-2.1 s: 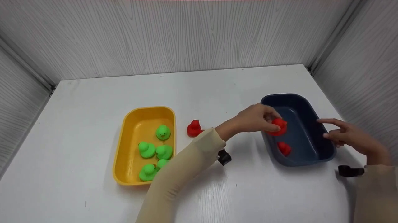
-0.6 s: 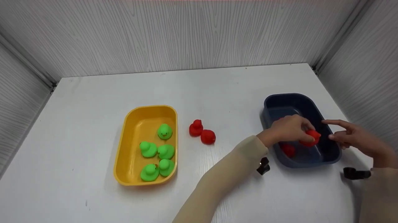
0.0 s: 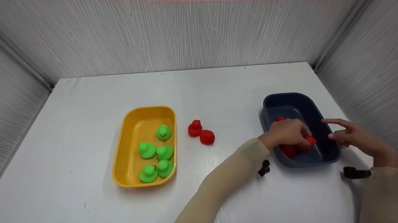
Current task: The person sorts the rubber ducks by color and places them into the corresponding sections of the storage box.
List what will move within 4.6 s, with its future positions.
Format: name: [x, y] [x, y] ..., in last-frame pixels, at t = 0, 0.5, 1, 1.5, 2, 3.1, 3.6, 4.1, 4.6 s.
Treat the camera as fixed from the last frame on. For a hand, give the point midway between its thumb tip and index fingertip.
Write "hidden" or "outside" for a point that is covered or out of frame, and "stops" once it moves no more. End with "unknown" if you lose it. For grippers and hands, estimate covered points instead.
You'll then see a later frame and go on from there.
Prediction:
left hand: [308, 138] [305, 140] [308, 132] [295, 115] [270, 112] [219, 122] [212, 127] [210, 129] [208, 132]

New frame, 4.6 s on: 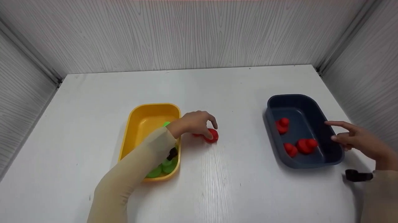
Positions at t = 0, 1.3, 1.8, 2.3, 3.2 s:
red rubber duck: [211, 136] [225, 123] [256, 120] [283, 119] [297, 126]
left hand: [211, 131] [225, 117] [255, 115] [281, 114] [295, 120]

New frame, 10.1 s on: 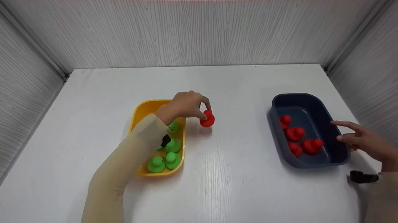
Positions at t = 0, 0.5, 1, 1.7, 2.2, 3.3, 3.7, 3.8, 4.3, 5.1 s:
red rubber duck: [207, 118] [221, 107] [245, 110] [283, 121] [307, 134] [313, 154] [313, 156] stops
left hand: [205, 111] [218, 99] [241, 103] [279, 114] [303, 128] [314, 148] [314, 151] [313, 151] [312, 150] [317, 149]

